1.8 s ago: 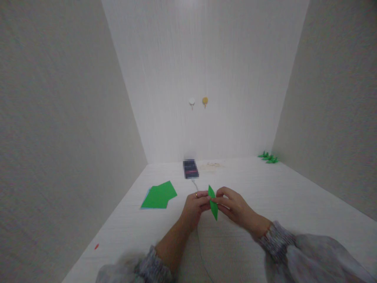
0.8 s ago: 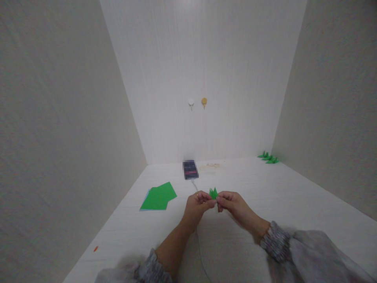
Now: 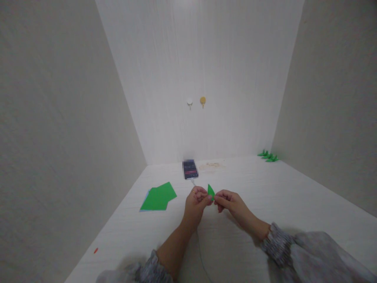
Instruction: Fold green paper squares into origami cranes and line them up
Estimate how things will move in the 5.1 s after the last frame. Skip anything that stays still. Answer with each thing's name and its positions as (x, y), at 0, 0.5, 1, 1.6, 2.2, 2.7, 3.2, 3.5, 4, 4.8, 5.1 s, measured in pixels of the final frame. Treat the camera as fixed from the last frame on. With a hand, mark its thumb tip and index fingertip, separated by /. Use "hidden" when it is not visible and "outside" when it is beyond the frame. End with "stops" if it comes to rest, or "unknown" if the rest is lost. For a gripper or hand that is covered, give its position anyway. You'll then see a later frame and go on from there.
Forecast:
green folded paper crane: (211, 193) (212, 194) (210, 199) (211, 203) (213, 195) (211, 193) stops
left hand: (211, 196)/(205, 194) (214, 198)/(206, 190) (215, 199)/(212, 205) (209, 191)/(210, 204) (213, 200)/(215, 195) (216, 201)/(216, 194) (216, 204)/(215, 197) (215, 204)/(214, 198) (215, 201)/(211, 198) (214, 200)/(212, 197) (214, 199)/(210, 193)
right hand: (215, 196)/(216, 201) (214, 200)/(218, 205) (214, 205)/(218, 208) (214, 205)/(217, 208) (217, 198)/(219, 202) (216, 197)/(214, 198) (214, 199)/(217, 201) (216, 201)/(219, 203) (213, 205)/(219, 203) (214, 199)/(214, 199) (215, 199)/(215, 199)

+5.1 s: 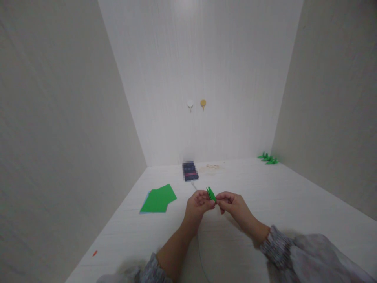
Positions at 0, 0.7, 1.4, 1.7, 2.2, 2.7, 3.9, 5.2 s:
green folded paper crane: (211, 195) (213, 194) (211, 196) (212, 197) (212, 196) (212, 197) (219, 199) (216, 201)
left hand: (215, 201)/(211, 195) (214, 200)/(209, 197) (215, 203)/(212, 200) (214, 203)/(212, 200) (215, 202)/(214, 201) (215, 202)/(214, 203) (219, 207)/(218, 205) (216, 204)/(218, 205)

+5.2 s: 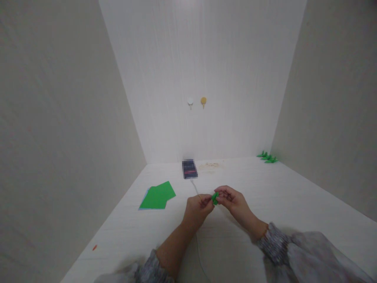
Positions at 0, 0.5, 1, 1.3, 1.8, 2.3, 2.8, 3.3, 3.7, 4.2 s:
right hand: (216, 198)/(216, 192) (215, 197)/(215, 194) (216, 195)/(218, 197) (218, 195)/(219, 199) (219, 193)/(220, 194) (217, 196)/(219, 197) (218, 197)/(219, 200) (219, 197)/(221, 201) (219, 195)/(220, 201) (215, 196)/(215, 198)

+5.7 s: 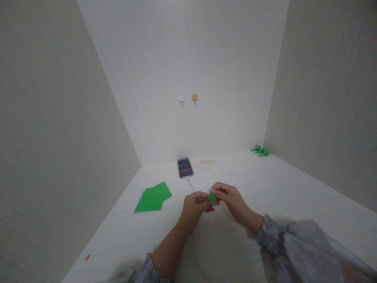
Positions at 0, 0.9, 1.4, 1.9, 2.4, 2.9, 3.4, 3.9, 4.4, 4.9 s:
green folded paper crane: (212, 199) (206, 192) (207, 191) stops
left hand: (215, 202)/(213, 200) (207, 195)/(208, 193) (207, 195)/(208, 192) (205, 192)/(206, 189) (207, 193)/(207, 191) (208, 196)/(204, 191) (208, 195)/(204, 193) (207, 193)/(205, 193) (209, 194)/(206, 190) (209, 195)/(205, 190)

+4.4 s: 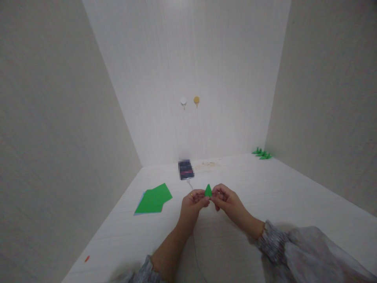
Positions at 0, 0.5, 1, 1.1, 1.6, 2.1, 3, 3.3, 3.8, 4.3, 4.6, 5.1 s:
green folded paper crane: (209, 192) (208, 193) (208, 194) (208, 196) (208, 196) (208, 197) (208, 200) (209, 200) (208, 200) (208, 198) (212, 192) (205, 191)
left hand: (209, 197)/(206, 193) (210, 199)/(206, 193) (208, 200)/(206, 198) (207, 200)/(206, 198) (210, 202)/(204, 198) (210, 201)/(204, 195) (209, 200)/(200, 192) (210, 199)/(197, 192) (209, 199)/(197, 192) (207, 197)/(197, 193) (210, 196)/(211, 193) (208, 195)/(206, 194)
right hand: (210, 196)/(214, 195) (210, 197)/(209, 196) (213, 199)/(210, 199) (213, 200)/(210, 200) (211, 199)/(213, 195) (211, 198)/(213, 200) (208, 201)/(212, 204) (209, 201)/(213, 204) (209, 199)/(210, 203) (209, 199)/(211, 201) (212, 192)/(216, 197) (208, 196)/(207, 198)

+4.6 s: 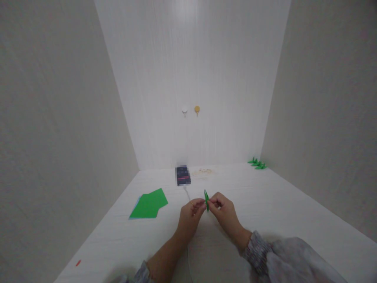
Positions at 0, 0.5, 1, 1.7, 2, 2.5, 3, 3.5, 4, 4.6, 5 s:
left hand: (205, 205)/(206, 202) (204, 203)/(202, 202) (204, 206)/(205, 203) (204, 205)/(201, 202) (204, 207)/(202, 204) (202, 211)/(201, 209) (204, 211)/(202, 209) (204, 208)/(196, 201) (205, 208)/(200, 202) (204, 208)/(202, 208) (205, 207)/(203, 208)
right hand: (207, 201)/(210, 206) (203, 205)/(202, 207) (204, 204)/(207, 201) (204, 204)/(207, 199) (204, 206)/(205, 202) (206, 210)/(206, 210) (206, 210)/(206, 208) (205, 207)/(207, 210) (206, 205)/(208, 209) (206, 207)/(210, 213) (205, 208)/(208, 212)

